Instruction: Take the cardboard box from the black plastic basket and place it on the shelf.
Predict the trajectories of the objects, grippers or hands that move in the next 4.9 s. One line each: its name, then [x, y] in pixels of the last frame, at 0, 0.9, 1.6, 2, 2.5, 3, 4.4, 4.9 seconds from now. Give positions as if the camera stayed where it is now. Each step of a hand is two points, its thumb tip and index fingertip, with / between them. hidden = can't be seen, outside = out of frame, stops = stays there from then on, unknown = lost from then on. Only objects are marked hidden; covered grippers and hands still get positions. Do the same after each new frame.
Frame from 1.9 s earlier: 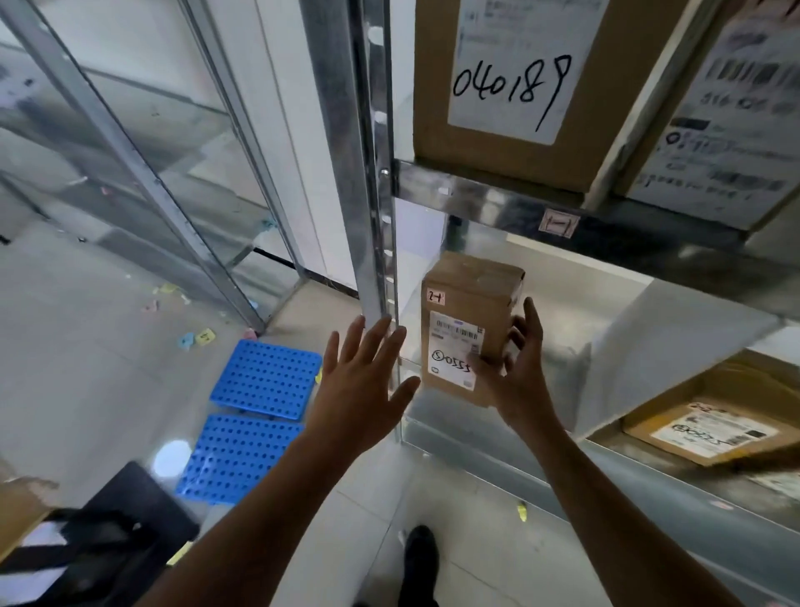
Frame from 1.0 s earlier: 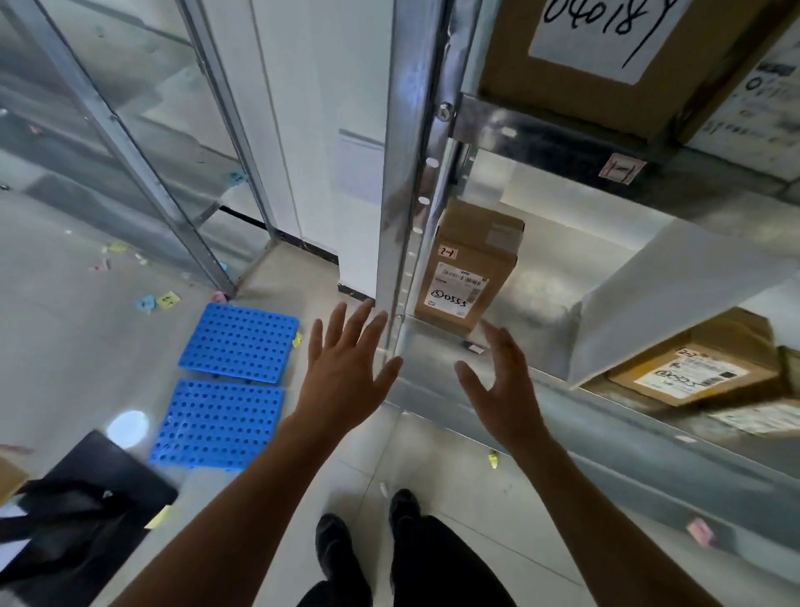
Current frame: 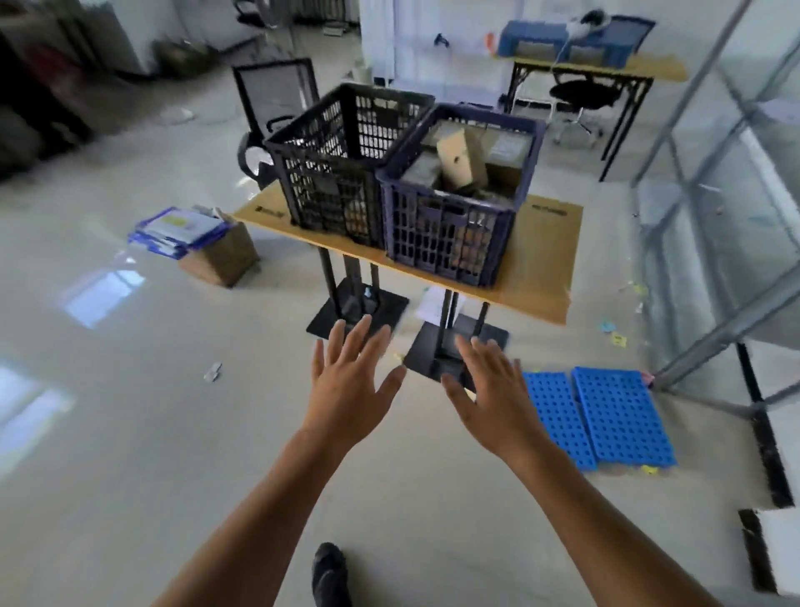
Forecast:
cardboard box with green-patched label marked 77: hidden hidden [370, 178] [370, 178] [372, 181] [353, 98] [269, 249] [236, 398]
left hand: [401, 364]/[384, 323] [290, 207]/[286, 190] [353, 142]/[349, 128] [378, 180]/[368, 173] [380, 187]/[369, 180] [356, 114]/[341, 101] [278, 249]/[319, 239] [247, 391]/[301, 369]
right hand: [449, 371]/[460, 331] [327, 208]/[346, 192] [366, 138]/[383, 133] [376, 141]/[397, 130] [376, 142]/[396, 130] [368, 114]/[394, 118] [300, 259]/[332, 264] [229, 409]/[267, 450]

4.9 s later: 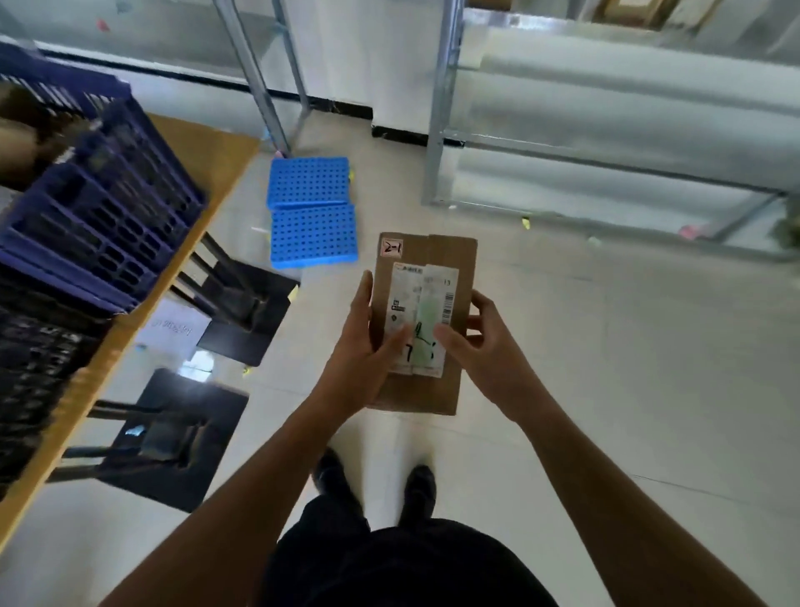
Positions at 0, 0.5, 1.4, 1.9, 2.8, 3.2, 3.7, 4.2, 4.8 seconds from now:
cardboard box with green-patched label marked 77: [421, 323] [543, 225] [572, 46] outside outside outside outside stops
left hand: [407, 323]/[373, 275] [480, 191]/[467, 164] outside outside outside outside outside outside outside
right hand: [434, 326]/[457, 291] [556, 223]/[588, 197] [581, 45]/[610, 19] outside outside outside outside outside outside

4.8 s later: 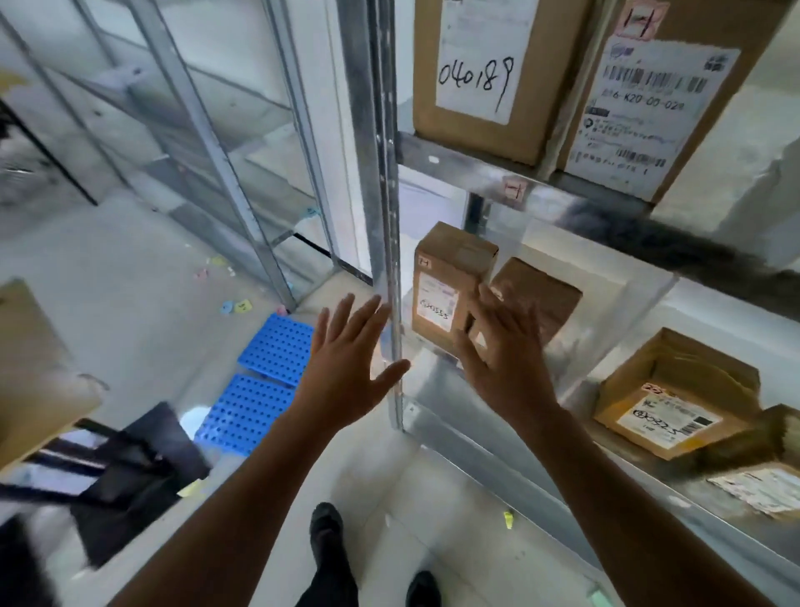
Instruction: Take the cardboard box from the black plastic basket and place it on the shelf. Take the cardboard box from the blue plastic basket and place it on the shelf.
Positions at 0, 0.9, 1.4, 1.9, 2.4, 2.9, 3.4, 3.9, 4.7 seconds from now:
left hand: [406, 361]/[386, 302] outside outside outside outside outside outside outside [218, 539]/[263, 477]
right hand: [458, 328]/[468, 295] outside outside outside outside outside outside outside outside

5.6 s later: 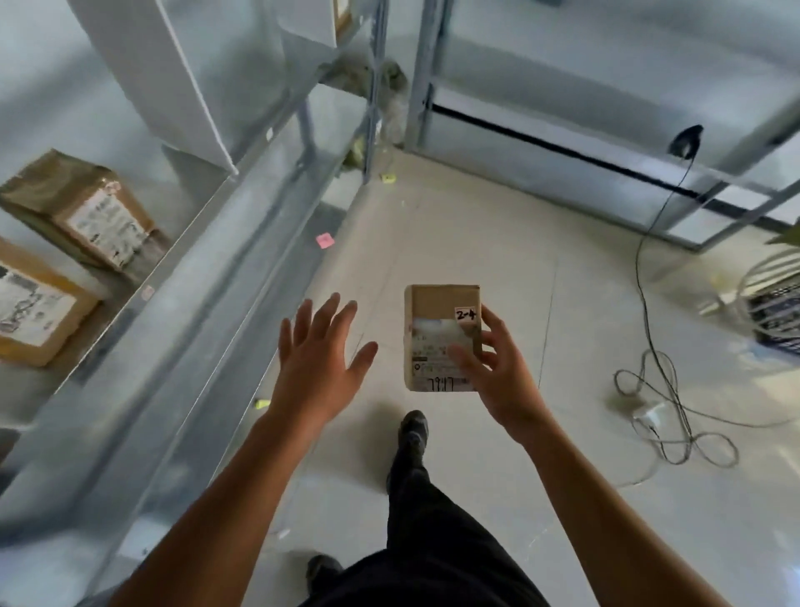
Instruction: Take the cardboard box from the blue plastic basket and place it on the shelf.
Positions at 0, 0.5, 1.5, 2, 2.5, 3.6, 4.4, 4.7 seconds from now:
small cardboard box with 2-4 sticker: [442, 338] [509, 148] outside outside outside outside outside hidden
left hand: [371, 344]/[350, 304] [445, 147]/[427, 115] outside outside outside outside [412, 26]/[381, 38] [467, 147]/[451, 175]
right hand: [453, 346]/[472, 306] [520, 145]/[535, 126] outside outside outside outside [401, 22]/[369, 25] [437, 126]/[404, 133]

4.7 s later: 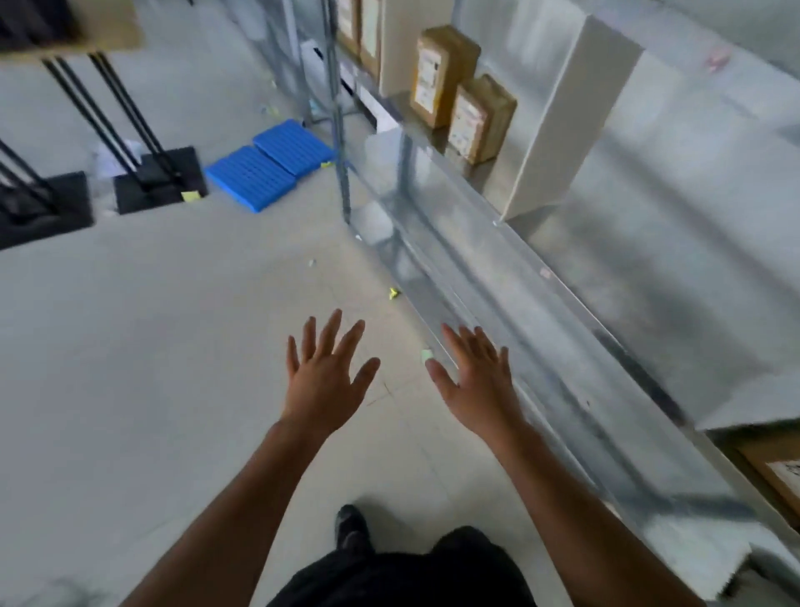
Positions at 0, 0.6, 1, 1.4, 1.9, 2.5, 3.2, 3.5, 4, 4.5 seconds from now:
left hand: [374, 359]/[359, 319] [202, 221]/[175, 205] [63, 151]/[29, 141] outside outside outside outside outside outside outside
right hand: [432, 358]/[447, 322] [259, 211]/[265, 188] [145, 143]/[145, 125] [15, 69]/[18, 48] outside outside outside outside outside outside

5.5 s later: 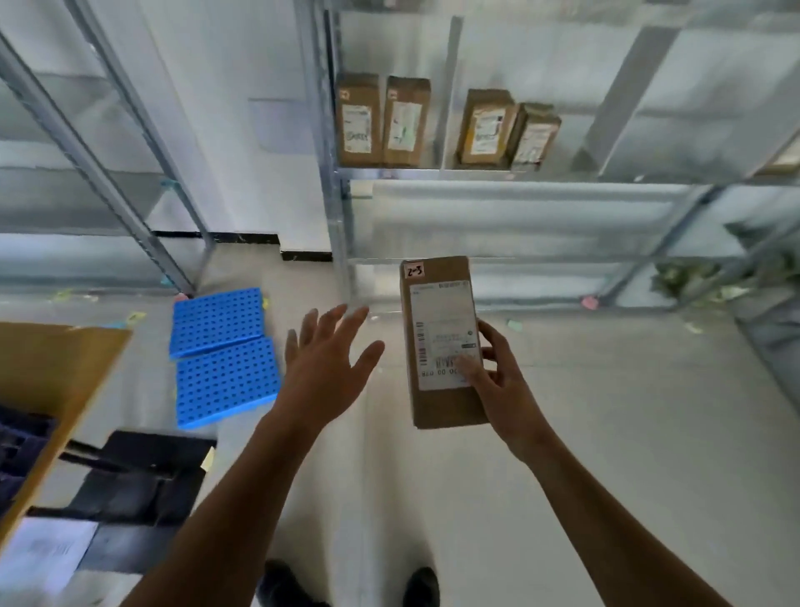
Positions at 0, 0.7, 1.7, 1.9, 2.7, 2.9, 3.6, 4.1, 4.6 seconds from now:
long cardboard box with 2-3 sticker: [444, 342] [595, 223] [775, 131] outside outside outside outside outside outside
left hand: [379, 341]/[362, 302] [533, 224]/[519, 204] [716, 133]/[692, 116] [766, 120]/[739, 99] outside outside outside outside [738, 97]/[696, 79]
right hand: [458, 355]/[468, 320] [603, 242]/[615, 225] [768, 156]/[779, 144] outside outside outside outside outside [737, 90]/[711, 72]

